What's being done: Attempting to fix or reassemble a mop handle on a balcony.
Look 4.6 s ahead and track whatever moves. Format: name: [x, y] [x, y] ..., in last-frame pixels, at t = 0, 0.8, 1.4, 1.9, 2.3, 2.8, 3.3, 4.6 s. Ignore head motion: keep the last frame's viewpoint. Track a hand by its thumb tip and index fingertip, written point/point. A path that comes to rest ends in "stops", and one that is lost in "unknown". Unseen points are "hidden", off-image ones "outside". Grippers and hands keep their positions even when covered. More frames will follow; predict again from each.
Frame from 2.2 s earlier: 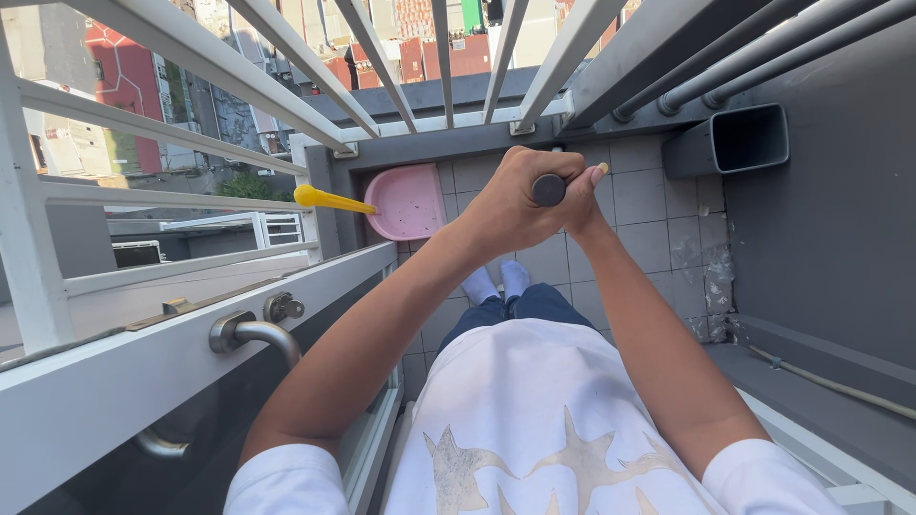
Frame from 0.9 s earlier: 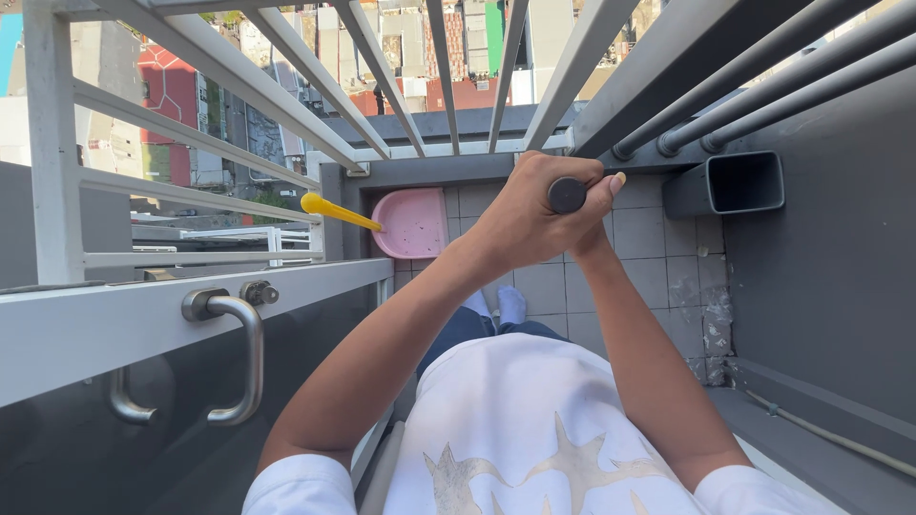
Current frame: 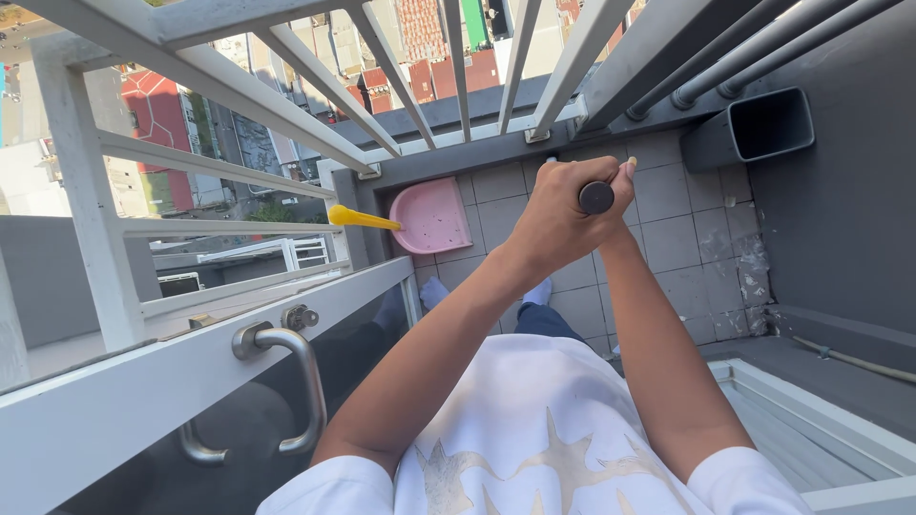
mop with dark-capped handle: [595, 197] [579, 209] [530, 201] [531, 209] [528, 213] [527, 214] [520, 213] [498, 222]
left hand: [634, 172]/[602, 205] [613, 194]/[582, 233] [566, 184]/[544, 214] [562, 191]/[546, 221] [552, 193]/[531, 222] [542, 194]/[520, 233] [528, 198]/[506, 236] [520, 212]/[490, 235]
right hand: [583, 168]/[579, 187] [562, 183]/[565, 201] [551, 171]/[537, 196] [525, 194]/[540, 209] [529, 191]/[534, 206] [539, 196]/[537, 210] [536, 188]/[527, 204] [509, 199]/[503, 211]

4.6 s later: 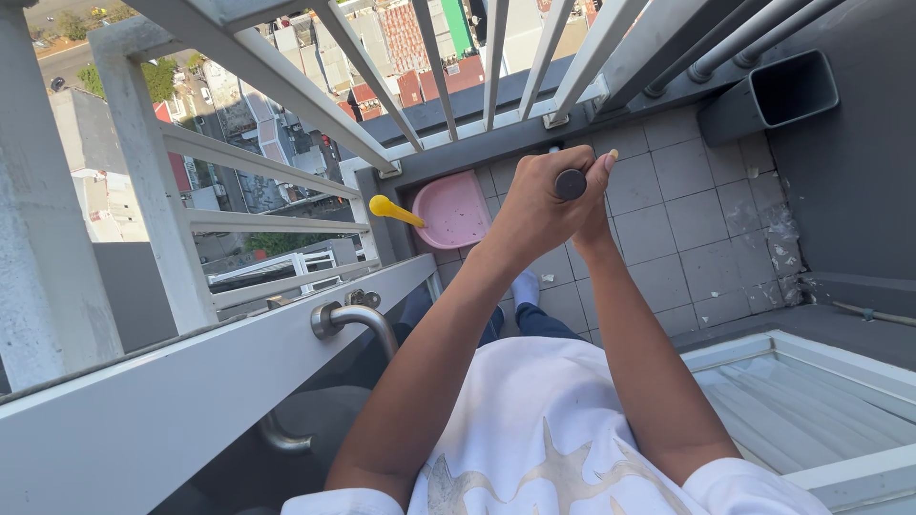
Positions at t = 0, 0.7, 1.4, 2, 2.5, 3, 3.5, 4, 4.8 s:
mop with dark-capped handle: [570, 185] [579, 182] [576, 177] [577, 181] [562, 176] [557, 180] [559, 180] [564, 176] [573, 166]
left hand: [615, 160]/[577, 191] [617, 155]/[582, 194] [611, 151]/[585, 193] [618, 153]/[585, 198] [598, 150]/[572, 194] [594, 156]/[563, 195] [595, 155]/[567, 199] [591, 145]/[575, 193] [605, 137]/[577, 186]
right hand: [570, 166]/[561, 180] [565, 171]/[560, 186] [544, 184]/[547, 187] [555, 172]/[548, 188] [547, 167]/[544, 181] [537, 176]/[545, 184] [537, 179]/[541, 188] [536, 176]/[538, 177] [553, 159]/[551, 166]

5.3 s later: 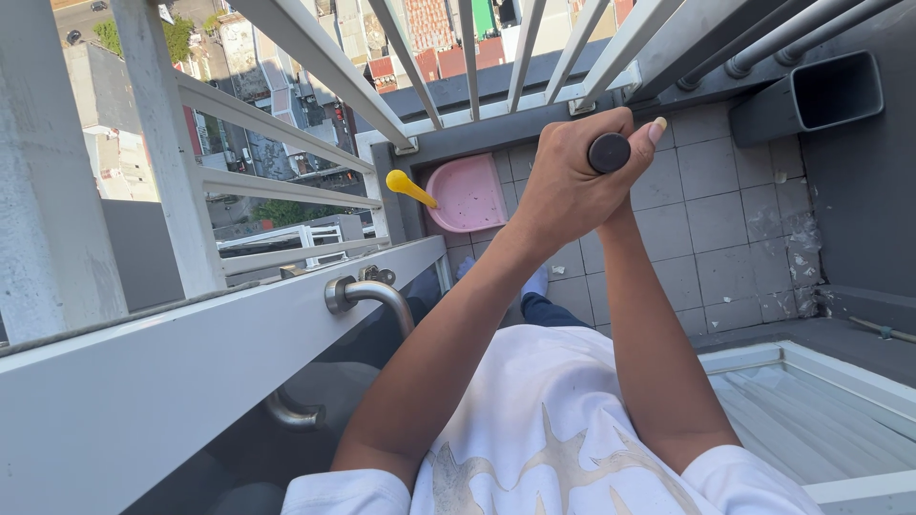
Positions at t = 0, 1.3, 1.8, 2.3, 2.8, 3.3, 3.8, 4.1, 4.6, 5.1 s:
mop with dark-capped handle: [608, 153] [590, 157] [579, 156] [572, 148] [576, 143] [589, 145] [584, 148] [577, 157] [555, 154] [557, 145]
left hand: [659, 129]/[618, 174] [627, 138]/[617, 165] [618, 130]/[609, 162] [608, 123]/[585, 171] [609, 114]/[594, 167] [628, 108]/[616, 170] [620, 111]/[599, 170] [613, 124]/[590, 171] [592, 122]/[586, 153] [589, 110]/[578, 162]
right hand: [582, 141]/[579, 155] [582, 143]/[590, 157] [569, 148]/[567, 148] [562, 147]/[554, 140] [568, 161]/[556, 150] [596, 135]/[567, 135] [596, 129]/[563, 134] [568, 143]/[558, 153] [559, 145]/[558, 145] [550, 149]/[541, 144]

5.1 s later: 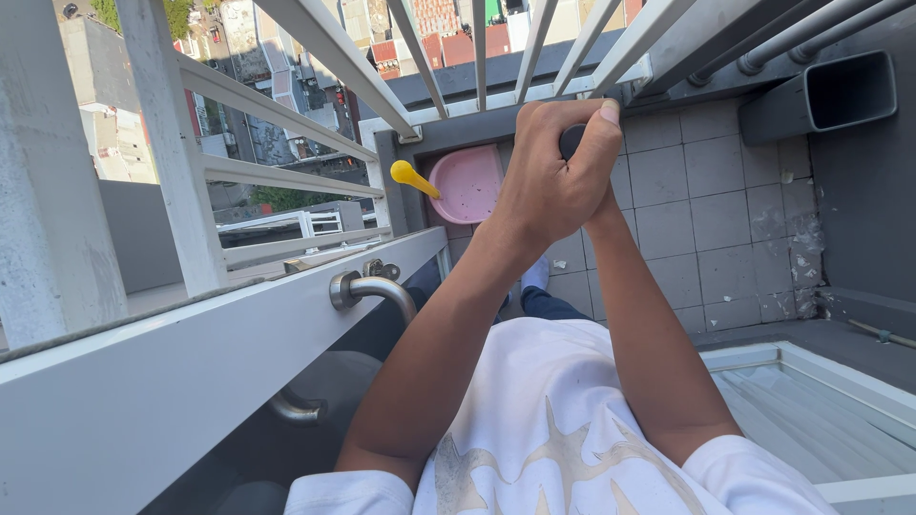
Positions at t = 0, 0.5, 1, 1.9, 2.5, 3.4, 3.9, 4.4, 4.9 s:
mop with dark-capped handle: [571, 143] [580, 140] [600, 150] [553, 194] [553, 188] [579, 193] [573, 202] [563, 188] [577, 191]
left hand: [612, 111]/[595, 163] [617, 110]/[600, 168] [646, 119]/[627, 180] [579, 184]/[567, 216] [587, 187]/[588, 209] [621, 209]/[606, 252] [610, 212]/[598, 230] [600, 192]/[593, 220] [615, 208]/[601, 233]
right hand: [562, 145]/[553, 140] [568, 151]/[559, 150] [570, 143]/[562, 148] [545, 175]/[543, 182] [543, 186]/[541, 176] [573, 175]/[571, 172] [556, 192]/[559, 189] [533, 204]/[543, 190] [552, 191]/[550, 184]

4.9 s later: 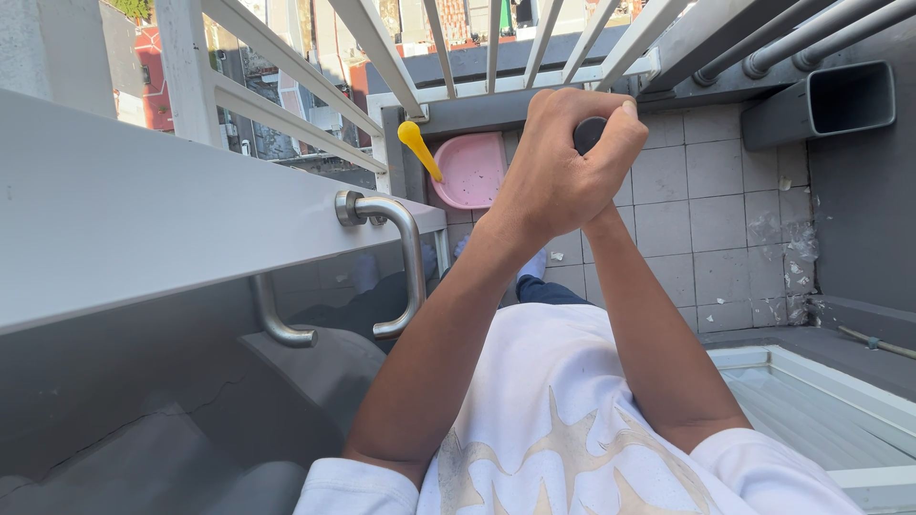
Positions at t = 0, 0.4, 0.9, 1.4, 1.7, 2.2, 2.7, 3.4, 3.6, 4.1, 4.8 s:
mop with dark-capped handle: [590, 136] [610, 136] [594, 144] [564, 158] [565, 163] [573, 154] [581, 145] [593, 137] [596, 136] [579, 133] [558, 139]
left hand: [633, 123]/[615, 159] [655, 130]/[619, 167] [635, 131]/[603, 162] [600, 146]/[587, 161] [599, 157]/[593, 171] [607, 149]/[614, 146] [622, 140]/[597, 165] [634, 130]/[612, 166] [636, 127]/[617, 161] [622, 121]/[598, 159] [594, 130]/[602, 117]
right hand: [561, 150]/[560, 144] [597, 150]/[587, 140] [581, 141]/[580, 144] [581, 139]/[584, 170] [560, 150]/[568, 172] [550, 152]/[556, 150] [555, 157]/[558, 142] [550, 161]/[546, 144] [548, 165]/[544, 150] [561, 148]/[559, 136] [548, 139]/[554, 134]

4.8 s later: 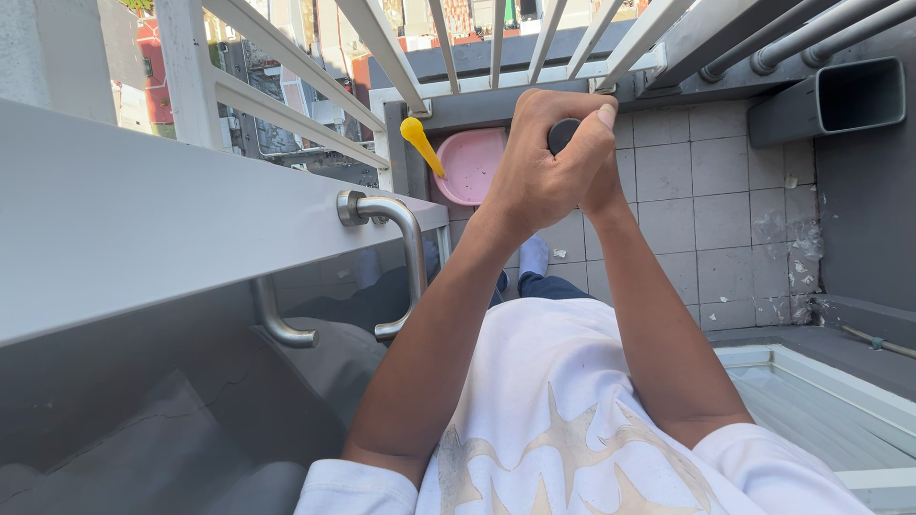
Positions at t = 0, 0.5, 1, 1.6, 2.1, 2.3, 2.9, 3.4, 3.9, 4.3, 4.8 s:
mop with dark-capped handle: [563, 137] [558, 138] [575, 140] [592, 143] [591, 142] [584, 141] [585, 142] [630, 144] [621, 142] [603, 140] [563, 137]
left hand: [601, 128]/[608, 116] [592, 132]/[598, 123] [609, 138]/[615, 139] [635, 139]/[590, 167] [631, 143]/[597, 172] [621, 140]/[587, 168] [618, 136]/[581, 163] [667, 139]/[627, 172] [660, 141]/[628, 173] [638, 136]/[611, 171] [599, 118]/[585, 143]
right hand: [553, 138]/[558, 133] [544, 141]/[548, 130] [531, 167]/[545, 142] [548, 168]/[549, 143] [564, 160]/[564, 152] [569, 148]/[564, 142] [553, 164]/[551, 147] [579, 157]/[566, 149] [581, 161]/[585, 142] [584, 152]/[581, 140] [553, 134]/[566, 128]

